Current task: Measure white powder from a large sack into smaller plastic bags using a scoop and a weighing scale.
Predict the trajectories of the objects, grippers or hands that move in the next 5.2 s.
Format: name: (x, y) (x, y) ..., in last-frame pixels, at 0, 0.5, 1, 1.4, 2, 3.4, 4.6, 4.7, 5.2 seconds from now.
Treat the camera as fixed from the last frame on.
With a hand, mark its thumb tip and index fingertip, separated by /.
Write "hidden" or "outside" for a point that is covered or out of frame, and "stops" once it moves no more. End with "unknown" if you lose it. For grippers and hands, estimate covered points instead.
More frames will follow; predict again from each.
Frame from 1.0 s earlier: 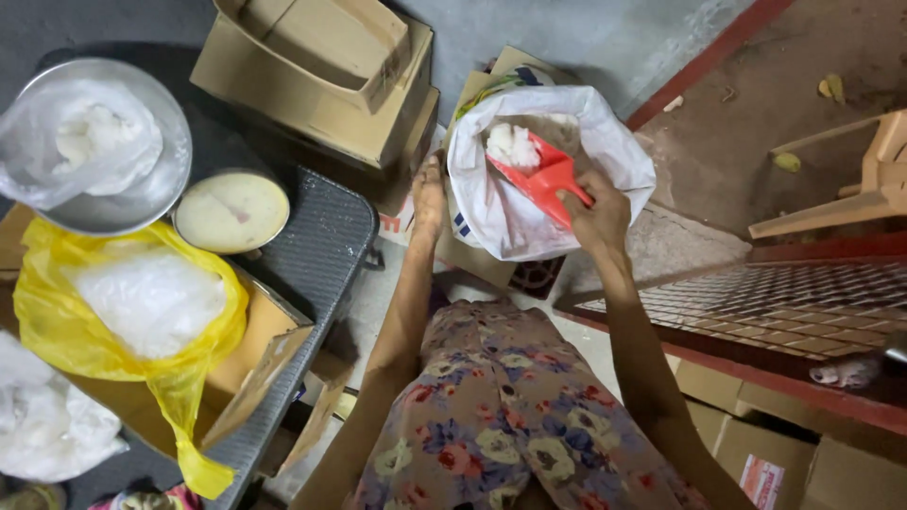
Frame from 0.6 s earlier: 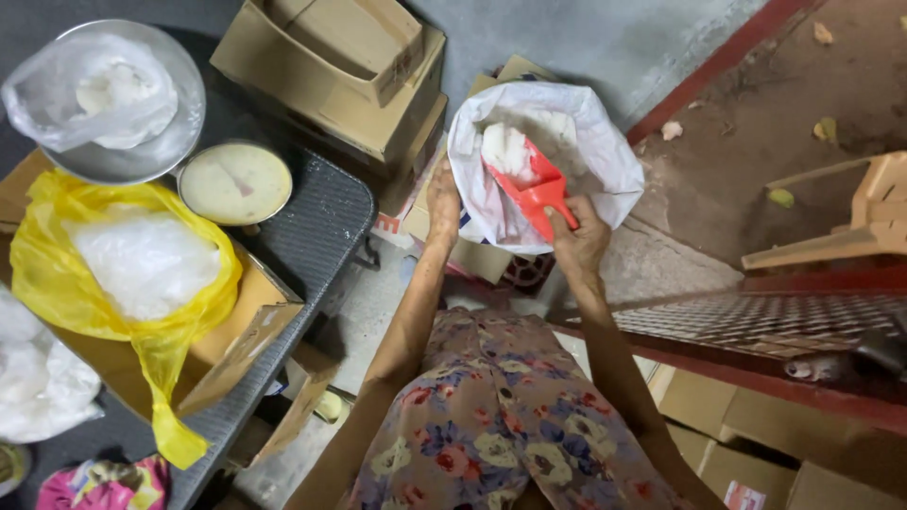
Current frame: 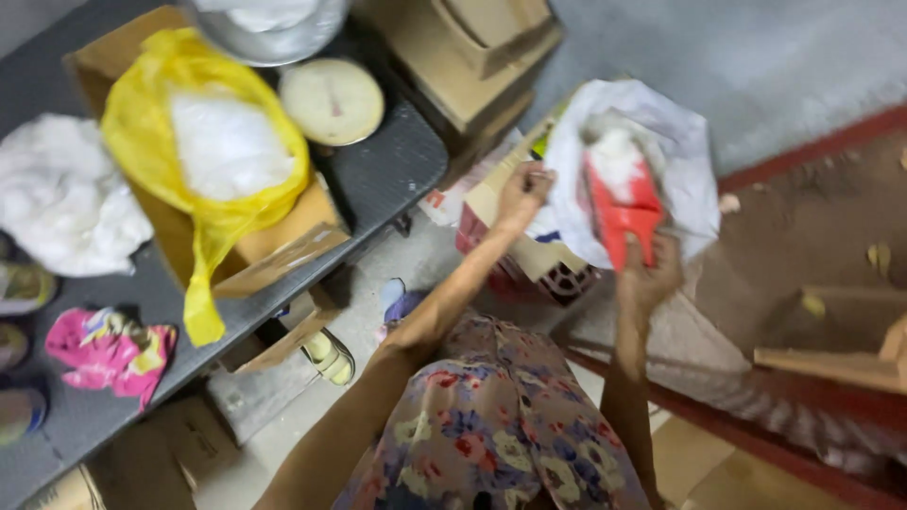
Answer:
red plastic scoop: (624, 203) (584, 193) (446, 94) (327, 26) outside outside (545, 171) stops
small clear plastic bag of white powder: (265, 13) (265, 13) (265, 13) outside (253, 1) outside (248, 14) stops
left hand: (552, 177)/(542, 168) (459, 168)/(460, 150) outside outside outside outside (568, 162)/(580, 158) (567, 149)/(582, 148) (545, 161)/(544, 126)
right hand: (632, 233)/(643, 236) (585, 219)/(598, 225) (450, 116)/(465, 120) (323, 26)/(332, 12) outside (356, 1)/outside (652, 181)/(680, 149) (643, 180)/(666, 139) (559, 155)/(574, 139)

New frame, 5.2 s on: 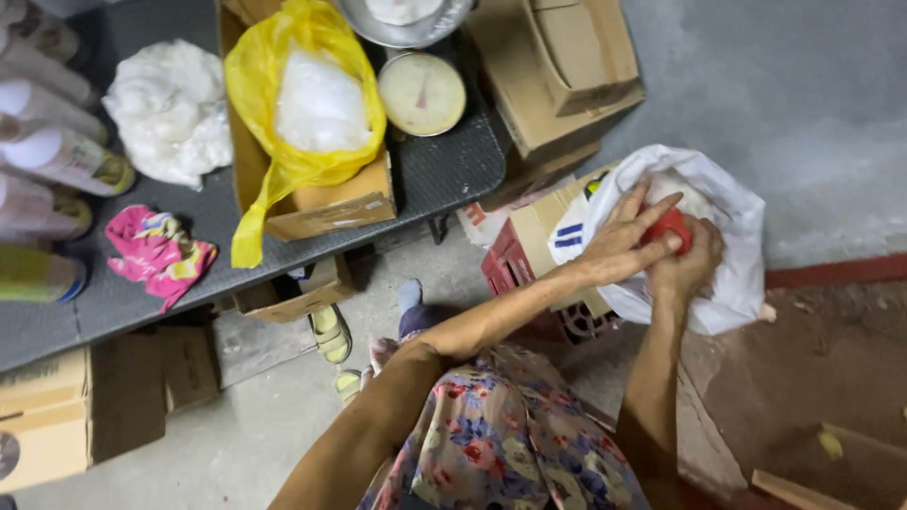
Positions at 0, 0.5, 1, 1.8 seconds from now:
small clear plastic bag of white powder: (404, 10) (404, 10) (404, 10) outside
left hand: (670, 234)/(676, 199) (545, 353)/(548, 343) (442, 91)/(450, 76) outside
right hand: (669, 230)/(689, 219) (664, 164)/(668, 150) outside unknown

